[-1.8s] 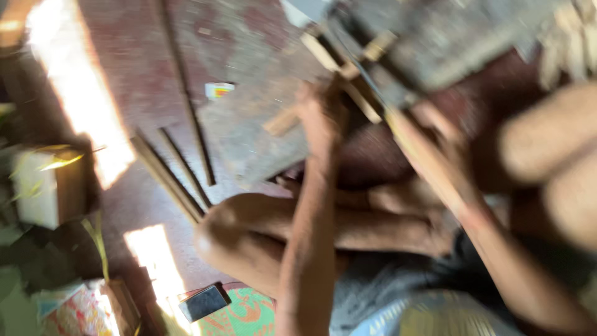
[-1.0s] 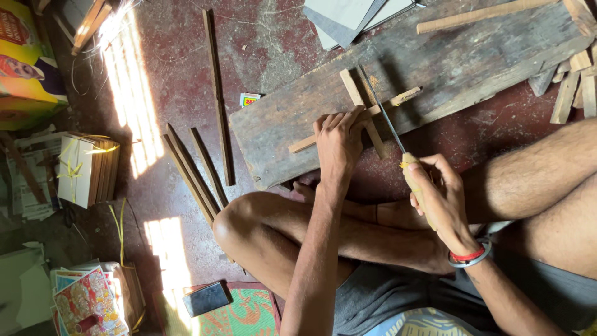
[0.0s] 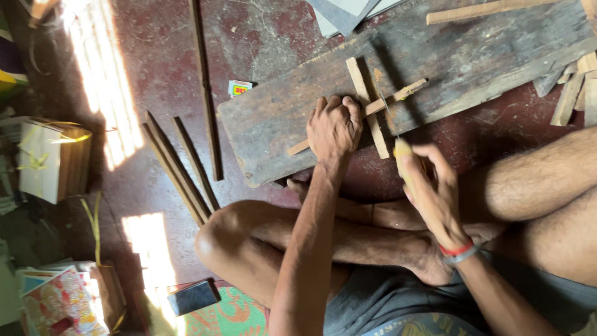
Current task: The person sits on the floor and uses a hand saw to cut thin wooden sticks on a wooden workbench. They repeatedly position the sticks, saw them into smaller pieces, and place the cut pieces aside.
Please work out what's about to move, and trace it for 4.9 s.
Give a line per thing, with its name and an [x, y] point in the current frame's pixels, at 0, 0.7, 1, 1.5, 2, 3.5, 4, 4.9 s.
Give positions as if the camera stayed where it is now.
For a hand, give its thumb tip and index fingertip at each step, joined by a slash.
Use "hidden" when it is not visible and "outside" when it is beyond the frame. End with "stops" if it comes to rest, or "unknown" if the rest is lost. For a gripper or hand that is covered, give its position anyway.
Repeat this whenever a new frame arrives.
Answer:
hand saw with yellow wrapped handle: [392, 126] [394, 109] [396, 117] [390, 100] [398, 111] [396, 111] [398, 126] [401, 134]
thin wooden stick: [338, 128] [336, 116] [338, 114] [336, 114] [339, 116] [340, 115] [336, 113] [331, 114]
short wooden offcut with yellow thread: [409, 91] [409, 82] [411, 81] [410, 77] [413, 81] [412, 78] [407, 72] [404, 71]
left hand: [348, 93]/[349, 105] [347, 90]/[349, 97] [347, 86]/[348, 94] [350, 86]/[352, 97] [347, 86]/[349, 87] [345, 84]/[348, 85] [345, 76]/[347, 83] [340, 76]/[335, 81]
right hand: [408, 149]/[405, 146] [407, 144]/[407, 147] [404, 143]/[403, 147] [408, 135]/[408, 141] [411, 141]/[409, 141] [407, 135]/[408, 141] [408, 149]/[406, 145] [410, 146]/[410, 155]

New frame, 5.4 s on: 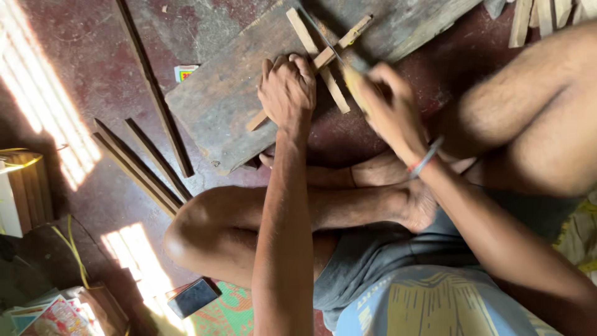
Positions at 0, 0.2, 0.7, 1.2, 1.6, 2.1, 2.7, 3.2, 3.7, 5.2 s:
hand saw with yellow wrapped handle: [340, 60] [351, 73] [371, 108] [346, 70] [371, 97] [451, 68] outside outside outside [407, 106]
thin wooden stick: [291, 91] [298, 93] [302, 96] [296, 97] [302, 93] [289, 105] [216, 46] outside stops
short wooden offcut with yellow thread: [355, 32] [362, 37] [363, 43] [359, 43] [389, 37] [389, 37] hidden hidden hidden hidden
straight light-brown wooden stick: hidden hidden hidden hidden hidden outside outside outside [262, 98] [372, 159]
left hand: [304, 62]/[305, 70] [294, 61]/[292, 69] [305, 60]/[306, 64] [309, 71]/[311, 79] [305, 57]/[304, 61] [282, 68]/[287, 90] [164, 25]/[196, 32] [381, 6]/outside [263, 128]/[256, 125] [388, 163]/[376, 145]
right hand: [363, 95]/[364, 103] [369, 100]/[366, 99] [370, 108]/[371, 117] [370, 99]/[372, 108] [385, 122]/[386, 120] [434, 103]/[458, 85] [530, 53]/[557, 29] unknown

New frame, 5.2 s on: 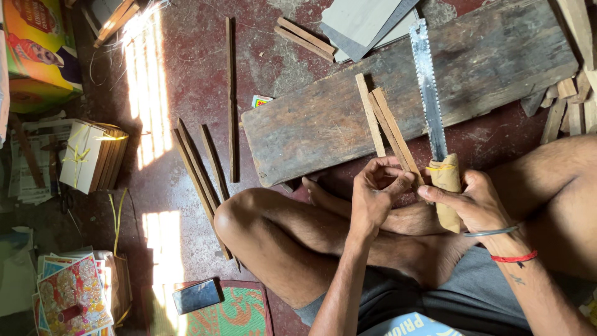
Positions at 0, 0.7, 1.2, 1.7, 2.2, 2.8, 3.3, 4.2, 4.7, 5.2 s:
hand saw with yellow wrapped handle: [436, 135] [417, 143] [418, 144] [440, 134] [439, 133] [460, 133] [462, 134] [443, 44] stops
straight light-brown wooden stick: [393, 138] [383, 162] [384, 165] [368, 161] [366, 163] [379, 170] [380, 167] [362, 96] [358, 96] [355, 98]
slightly longer brown wooden stick: [400, 138] [387, 159] [386, 160] [368, 155] [369, 155] [384, 170] [387, 168] [369, 102] stops
left hand: [410, 176]/[402, 161] [364, 142]/[357, 131] [356, 141]/[339, 119] [325, 146]/[306, 134] [328, 151]/[309, 141] [332, 166]/[328, 146] [338, 163]/[328, 142] [313, 115]/[309, 107] [316, 113]/[312, 107] [306, 110]/[314, 108]
right hand: [424, 190]/[427, 179] [419, 198]/[416, 182] [423, 197]/[419, 182] [419, 187]/[425, 164] [420, 176]/[432, 159] [453, 174]/[448, 162] [456, 174]/[452, 164] [427, 83]/[431, 71] [432, 81]/[435, 72] [436, 76]/[438, 68]

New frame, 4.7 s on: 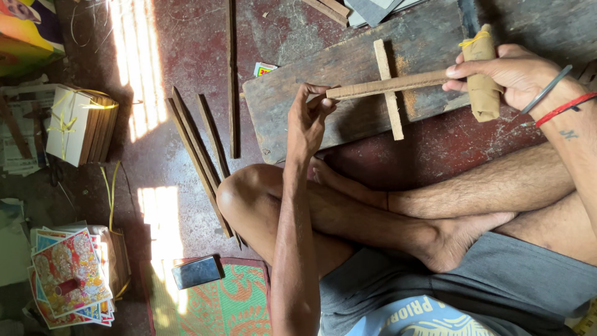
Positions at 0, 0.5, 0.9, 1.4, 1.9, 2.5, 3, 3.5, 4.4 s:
hand saw with yellow wrapped handle: [474, 33] [475, 30] [471, 32] [474, 29] [448, 36] [480, 59] [427, 89] [428, 90] [452, 48]
straight light-brown wooden stick: [387, 85] [388, 85] [390, 86] [387, 86] [370, 90] stops
slightly longer brown wooden stick: [387, 90] [389, 91] [391, 91] [388, 91] [372, 94] stops
left hand: [330, 100]/[326, 93] [321, 96]/[328, 94] [322, 98]/[330, 97] [327, 95]/[328, 91] [394, 90]/[392, 72] [384, 93]/[386, 75] stops
right hand: [456, 72]/[459, 62] [459, 66]/[461, 58] [457, 67]/[459, 59] [452, 66]/[457, 51] [430, 73]/[437, 61] [495, 57]/[473, 84] [442, 107]/[435, 107] [437, 109]/[434, 109] [432, 72]/[445, 60]

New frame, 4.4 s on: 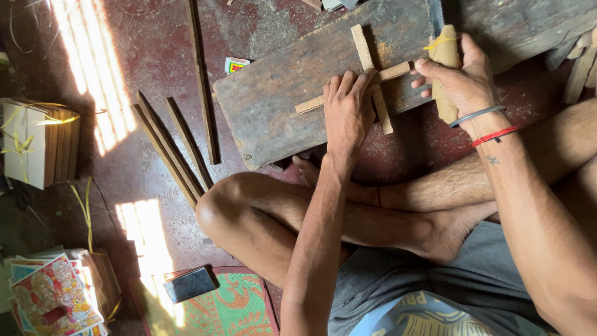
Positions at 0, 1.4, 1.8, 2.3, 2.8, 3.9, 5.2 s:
hand saw with yellow wrapped handle: [439, 33] [411, 78] [414, 80] [404, 60] [413, 86] [414, 89] [408, 79]
straight light-brown wooden stick: [353, 88] [346, 85] [347, 81] [348, 88] [349, 85] [344, 75] [346, 85]
slightly longer brown wooden stick: [356, 90] hidden hidden hidden hidden [349, 78] hidden
left hand: [372, 89]/[371, 67] [362, 88]/[363, 63] [362, 91]/[363, 59] [361, 97]/[364, 64] [357, 95]/[361, 61] [361, 86]/[367, 62] [349, 64]/[348, 71]
right hand: [419, 61]/[433, 46] [425, 102]/[420, 87] [427, 99]/[420, 101] [418, 78]/[412, 87] [423, 97]/[417, 102] [434, 123]/[429, 125] [417, 88]/[411, 96]

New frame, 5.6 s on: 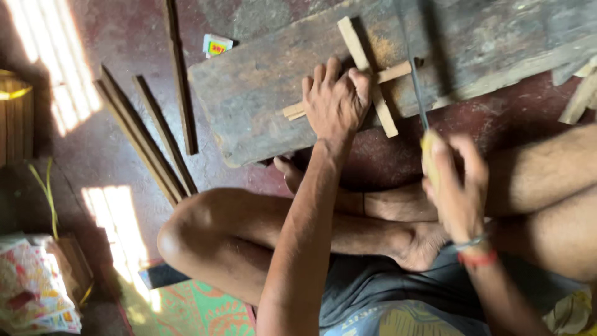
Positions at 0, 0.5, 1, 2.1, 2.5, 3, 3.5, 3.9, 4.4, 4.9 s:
hand saw with yellow wrapped handle: [423, 114] [415, 81] [414, 70] [413, 80] [408, 78] [421, 76] [421, 70] [425, 101] [431, 118] [423, 127]
straight light-brown wooden stick: [347, 90] [346, 84] [346, 78] [343, 85] [339, 83] [353, 86] [349, 82] [344, 87] [307, 79] [319, 76]
slightly longer brown wooden stick: [352, 93] [349, 88] [350, 83] [346, 90] [342, 89] [358, 90] [357, 90] [351, 93] [359, 106] [355, 113]
left hand: [352, 63]/[354, 67] [361, 63]/[356, 70] [355, 66]/[355, 72] [356, 62]/[351, 67] [358, 66]/[352, 68] [364, 69]/[356, 78] [363, 66]/[357, 71] [353, 68]/[353, 77] [357, 68]/[333, 57] [380, 123]/[353, 87]
right hand: [430, 116]/[422, 125] [426, 97]/[423, 106] [430, 109]/[427, 115] [423, 112]/[420, 118] [419, 97]/[417, 107] [430, 103]/[429, 108] [435, 99]/[432, 101] [442, 131]/[437, 132] [445, 149]/[440, 147] [438, 158]/[433, 152]

